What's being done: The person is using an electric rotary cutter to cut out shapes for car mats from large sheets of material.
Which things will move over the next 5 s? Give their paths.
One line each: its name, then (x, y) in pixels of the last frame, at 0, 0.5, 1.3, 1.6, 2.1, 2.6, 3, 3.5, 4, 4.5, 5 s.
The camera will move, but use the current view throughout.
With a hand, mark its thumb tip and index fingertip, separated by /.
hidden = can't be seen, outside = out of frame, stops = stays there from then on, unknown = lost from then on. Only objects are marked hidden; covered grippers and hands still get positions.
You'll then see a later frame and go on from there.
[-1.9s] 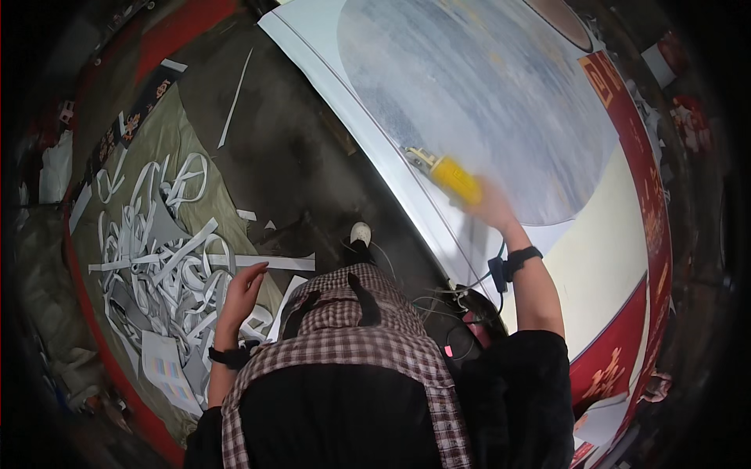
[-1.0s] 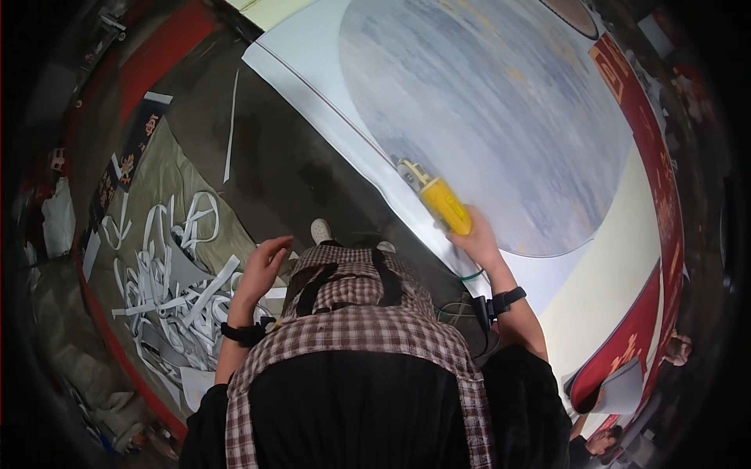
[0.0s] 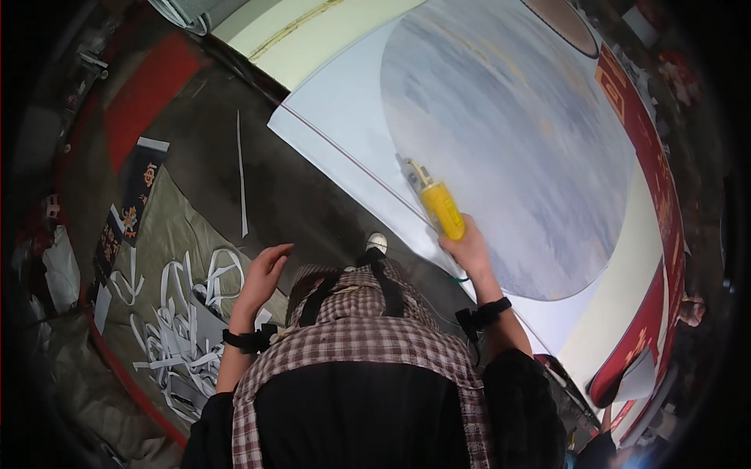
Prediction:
yellow electric rotary cutter: (439, 205) (410, 158) (386, 93) (387, 82) (387, 63) (401, 35) (408, 9) (427, 106) (348, 361) (230, 352) (178, 336)
white mat border offcut: (343, 131) (343, 131) (343, 131) (343, 131) (335, 140) (342, 138) (340, 136) (336, 117) (341, 124) (368, 135) (411, 426)
left hand: (285, 259)/(290, 248) (265, 164)/(273, 155) (284, 109)/(288, 102) (291, 99)/(297, 96) (304, 91)/(300, 94) (305, 93)/(299, 98) (305, 95)/(299, 98) (307, 93)/(310, 100) (326, 78)/(333, 81) (404, 74)/(404, 78) (321, 420)/(316, 411)
right hand: (444, 239)/(459, 218) (407, 189)/(427, 178) (372, 113)/(391, 113) (372, 101)/(389, 98) (368, 75)/(385, 78) (384, 45)/(398, 54) (395, 14)/(402, 20) (404, 108)/(414, 120) (327, 352)/(336, 356) (225, 342)/(227, 342) (177, 332)/(179, 329)

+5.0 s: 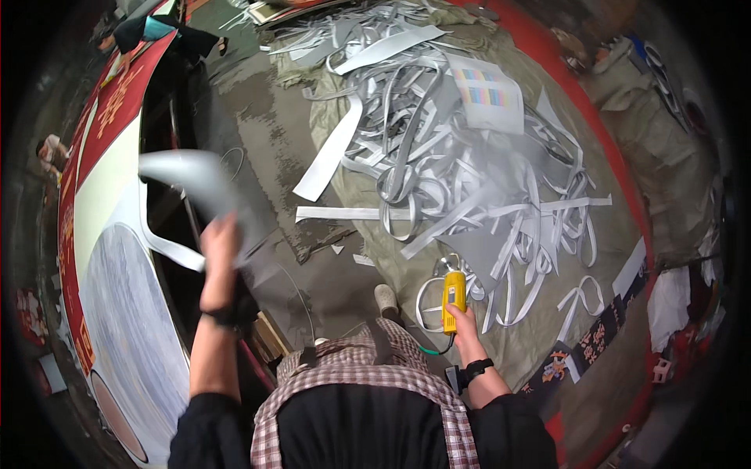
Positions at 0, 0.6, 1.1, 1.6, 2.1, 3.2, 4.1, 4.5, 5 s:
yellow electric rotary cutter: (454, 297) (488, 304) (452, 256) (294, 300) (222, 366) (162, 376) (186, 421) (211, 451) (205, 454)
round grey-blue marbled mat: (131, 334) (131, 334) (131, 334) (131, 334) (131, 334) (156, 351) (161, 338) stops
white mat border offcut: (194, 176) (537, 149) (352, 31) hidden hidden hidden hidden hidden hidden
left hand: (233, 215)/(236, 226) (504, 124)/(488, 92) (245, 337)/(237, 332) (273, 458)/(271, 453) (250, 468)/(250, 462) (203, 415)/(211, 415) (242, 461)/(241, 458) outside outside
right hand: (449, 305)/(452, 303) (486, 312)/(485, 311) (454, 269)/(455, 263) (307, 309)/(309, 300) (232, 374)/(231, 362) (170, 387)/(169, 374) (194, 427)/(190, 415) (220, 457)/(216, 445) (216, 458)/(209, 446)

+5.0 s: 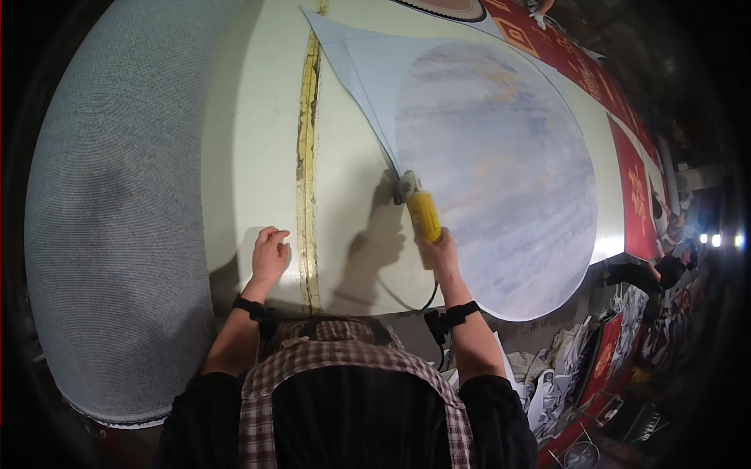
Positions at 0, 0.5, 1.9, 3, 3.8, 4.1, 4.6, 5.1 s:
yellow electric rotary cutter: (421, 212) (420, 194) (418, 82) (452, 50) (482, 91) (520, 202) (492, 407) (496, 438)
left hand: (284, 246)/(285, 235) (281, 241)/(282, 233) (287, 175)/(278, 154) (284, 184)/(276, 162) (285, 175)/(277, 153) (299, 210)/(297, 193) (360, 277)/(366, 262) (425, 296)/(422, 290)
right hand: (417, 240)/(431, 235) (418, 220)/(433, 212) (408, 89)/(414, 96) (447, 45)/(445, 50) (480, 98)/(475, 100) (516, 215)/(511, 211) (479, 416)/(482, 410) (487, 447)/(488, 442)

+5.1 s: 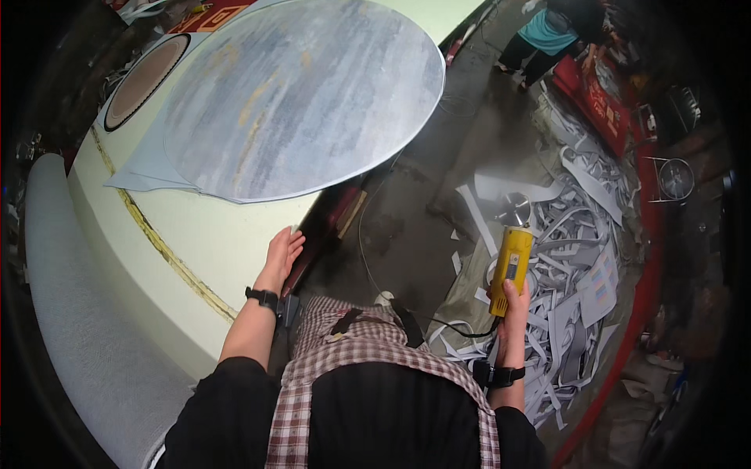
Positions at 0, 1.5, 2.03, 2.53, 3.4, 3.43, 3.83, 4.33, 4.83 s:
left hand: (288, 229)/(293, 227) (245, 229)/(232, 217) (243, 230)/(230, 216) (258, 234)/(242, 219) (259, 268)/(246, 250) (259, 268)/(246, 250) (260, 268)/(247, 251) (213, 270)/(205, 256) (214, 283)/(200, 265)
right hand: (509, 281)/(510, 274) (318, 233)/(324, 231) (374, 227)/(373, 227) (447, 269)/(446, 266) (461, 331)/(461, 328) (461, 333)/(461, 330) (449, 332)/(448, 329) (403, 320)/(404, 319) (382, 301)/(388, 297)

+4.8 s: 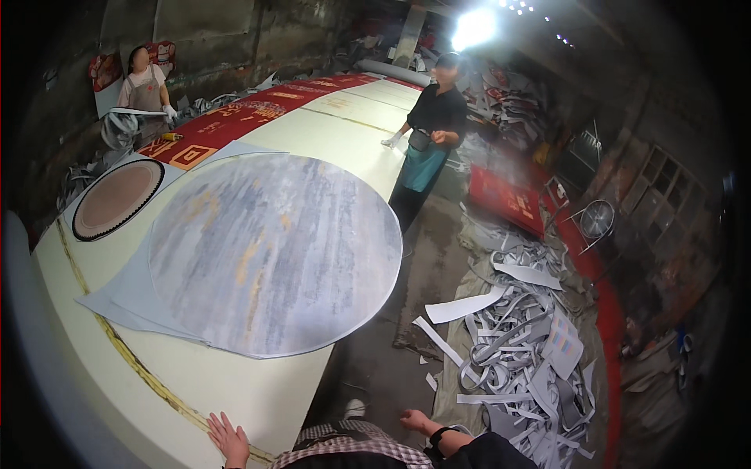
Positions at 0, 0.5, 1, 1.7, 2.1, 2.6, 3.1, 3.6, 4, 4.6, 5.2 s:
right hand: (400, 420)/(401, 416) (392, 426)/(392, 422) (393, 424)/(394, 422) (392, 425)/(392, 424) (399, 422)/(399, 420) (401, 435)/(400, 434) (389, 417)/(388, 413) (408, 414)/(409, 413) (407, 417)/(407, 415) (398, 432)/(396, 430) (390, 431)/(389, 429)

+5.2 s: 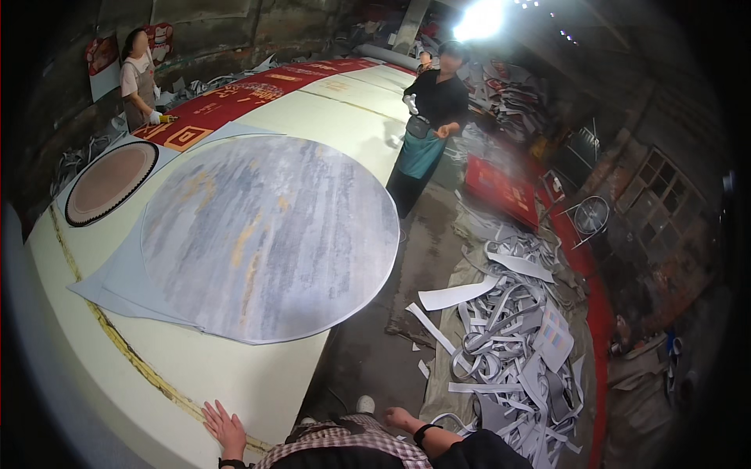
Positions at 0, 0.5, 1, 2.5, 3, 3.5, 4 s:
right hand: (384, 418)/(383, 416) (390, 421)/(388, 419) (388, 414)/(383, 411) (464, 382)/(460, 382) (472, 382)/(466, 383) (452, 388)/(447, 389) (461, 383)/(458, 385)

